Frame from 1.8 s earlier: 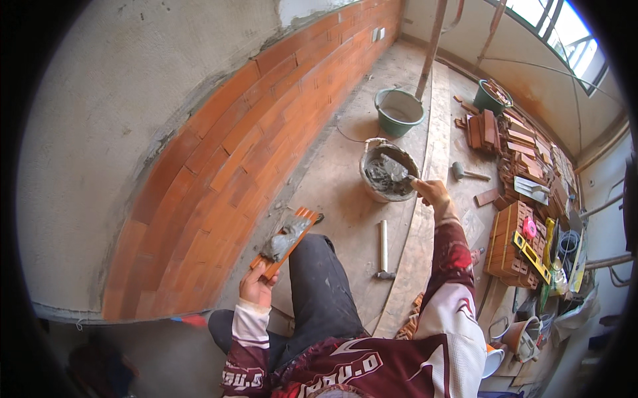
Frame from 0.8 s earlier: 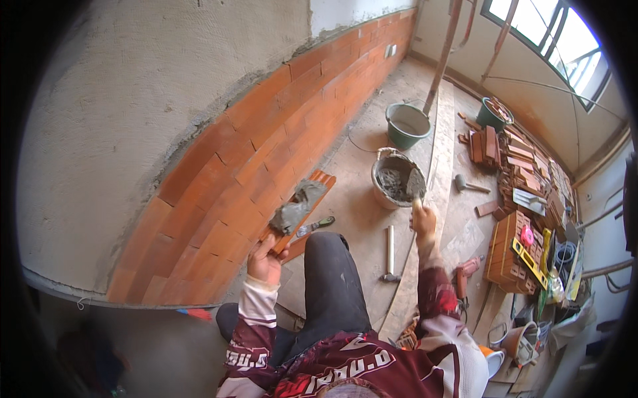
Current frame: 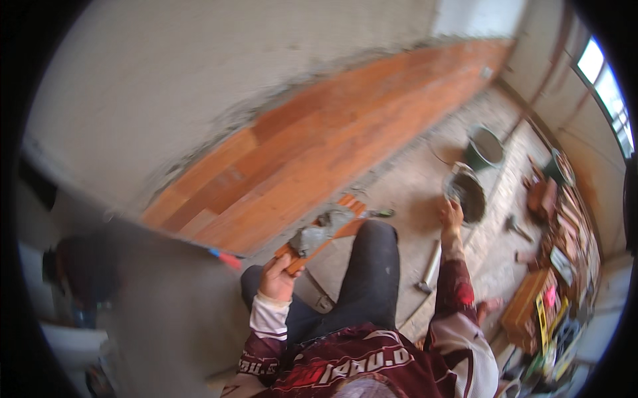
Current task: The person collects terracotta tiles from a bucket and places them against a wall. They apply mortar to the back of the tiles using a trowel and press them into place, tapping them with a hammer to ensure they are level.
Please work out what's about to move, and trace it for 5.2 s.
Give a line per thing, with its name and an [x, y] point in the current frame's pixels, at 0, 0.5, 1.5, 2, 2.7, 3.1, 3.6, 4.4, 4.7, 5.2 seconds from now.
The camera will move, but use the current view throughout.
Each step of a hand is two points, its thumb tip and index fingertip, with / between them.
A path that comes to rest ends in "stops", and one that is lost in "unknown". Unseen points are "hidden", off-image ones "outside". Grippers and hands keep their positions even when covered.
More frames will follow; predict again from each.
long terracotta tile: [321, 233] [267, 219] [194, 183] [183, 189] [183, 176] [181, 176] stops
left hand: [281, 258]/[287, 251] [213, 253]/[221, 244] [151, 225]/[160, 220] [137, 221]/[131, 216] [136, 208]/[137, 208] [135, 204]/[136, 207] [134, 204]/[135, 206] [154, 210]/[155, 214] [151, 209]/[153, 215] [150, 208]/[146, 221]
right hand: [442, 198]/[440, 197] [313, 194]/[320, 166] [236, 161]/[236, 145] [234, 159]/[236, 143] [225, 152]/[233, 135] [218, 148]/[229, 135] [216, 146]/[230, 134] [215, 145]/[229, 131] stops

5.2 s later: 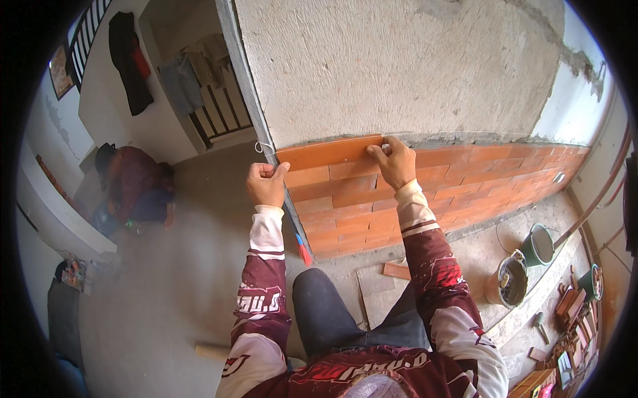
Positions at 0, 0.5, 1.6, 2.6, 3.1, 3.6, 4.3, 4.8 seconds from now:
white guide string: [261, 146] [261, 146] [261, 146] [262, 147] [271, 139] [268, 130] [270, 134] [266, 146]
left hand: [285, 163]/[273, 172] [284, 164]/[268, 171] [285, 163]/[277, 162] [269, 156]/[267, 149] [272, 152]/[271, 151] [271, 136]/[267, 139] [274, 137]/[269, 139] [253, 157]/[248, 150]

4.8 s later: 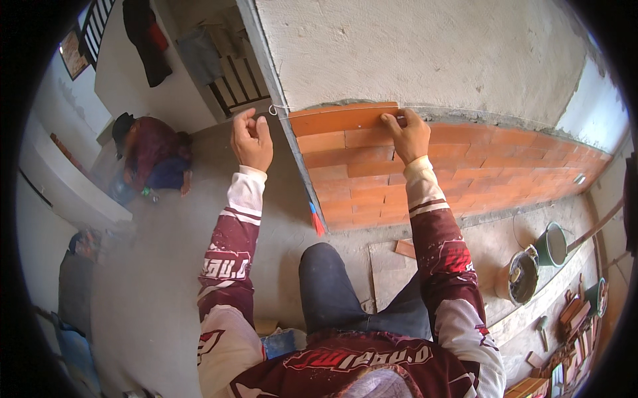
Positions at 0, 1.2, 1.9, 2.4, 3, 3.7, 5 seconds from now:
white guide string: [275, 109] [275, 109] [281, 132] [262, 100] [230, 113] [272, 110] [272, 110]
left hand: [263, 120]/[258, 114] [284, 133]/[294, 128] [296, 158]/[302, 156] [251, 79]/[257, 73] [229, 84]/[232, 79] [274, 146]/[268, 140] [288, 135]/[282, 133]

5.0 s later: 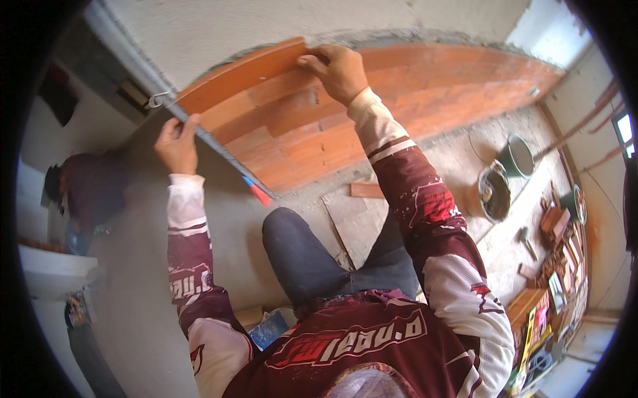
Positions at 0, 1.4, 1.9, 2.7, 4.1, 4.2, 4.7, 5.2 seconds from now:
hammer with silver-white handle: hidden [447, 226] [353, 140] [284, 142] [297, 140] [295, 141] [307, 138] [339, 117]
left hand: [192, 118]/[187, 117] [206, 117]/[186, 104] [211, 92]/[198, 85] [212, 89]/[198, 88] [205, 112]/[188, 110] [206, 112]/[190, 111] [203, 110]/[191, 109] [198, 110]/[193, 112]
right hand: [303, 62]/[311, 55] [444, 249]/[449, 246] [368, 204]/[376, 191] [308, 193]/[304, 184] [312, 193]/[310, 182] [312, 193]/[310, 184] [319, 191]/[324, 177] [340, 172]/[357, 146]

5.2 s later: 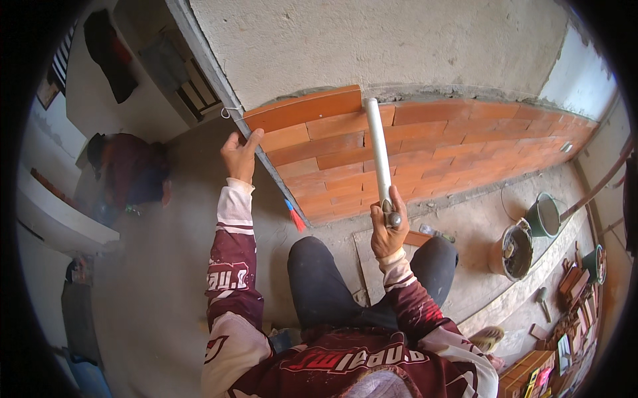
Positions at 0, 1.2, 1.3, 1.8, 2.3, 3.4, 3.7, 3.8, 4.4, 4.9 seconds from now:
hammer with silver-white handle: [382, 161] [387, 165] [378, 164] [379, 164] [452, 192] [438, 311] hidden hidden hidden hidden
left hand: [260, 130]/[255, 130] [268, 124]/[251, 124] [271, 130]/[251, 125] [271, 130]/[251, 127] [269, 129]/[251, 126] [267, 132]/[250, 133] [271, 130]/[252, 130] stops
right hand: [375, 210]/[393, 189] [375, 215]/[393, 196] [373, 212]/[392, 193] [374, 212]/[391, 193] [434, 235]/[451, 222] [459, 277]/[466, 274] [452, 182]/[456, 173] [407, 130]/[408, 122] [357, 106]/[360, 104] [360, 103]/[362, 102]

